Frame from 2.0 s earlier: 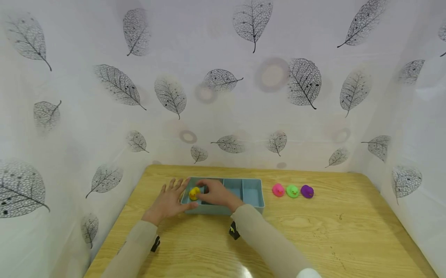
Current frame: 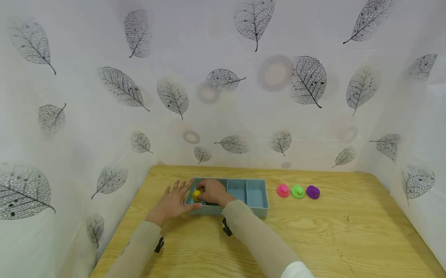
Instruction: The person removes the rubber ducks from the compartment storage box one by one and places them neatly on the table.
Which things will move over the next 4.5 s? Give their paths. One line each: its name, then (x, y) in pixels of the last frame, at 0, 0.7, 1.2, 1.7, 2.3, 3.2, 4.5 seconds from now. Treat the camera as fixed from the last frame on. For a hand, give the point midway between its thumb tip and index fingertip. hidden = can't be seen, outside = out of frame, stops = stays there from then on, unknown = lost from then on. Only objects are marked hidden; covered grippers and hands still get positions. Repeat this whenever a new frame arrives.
yellow rubber duck: (197, 195) (198, 195) (199, 190) (205, 187) (216, 187) (236, 181) (271, 179)
right hand: (196, 195) (196, 193) (198, 190) (203, 188) (212, 187) (231, 183) (268, 179)

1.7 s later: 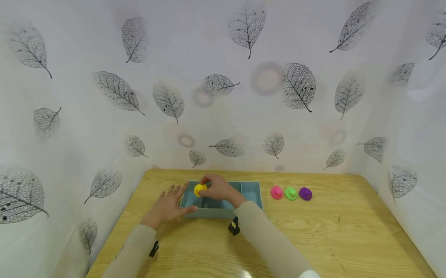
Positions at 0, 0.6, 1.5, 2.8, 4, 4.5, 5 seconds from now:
yellow rubber duck: (200, 190) (212, 189) (230, 183) (264, 181) (296, 183) (313, 185) (319, 188)
right hand: (198, 191) (208, 190) (226, 185) (262, 181) (296, 180) (312, 183) (320, 187)

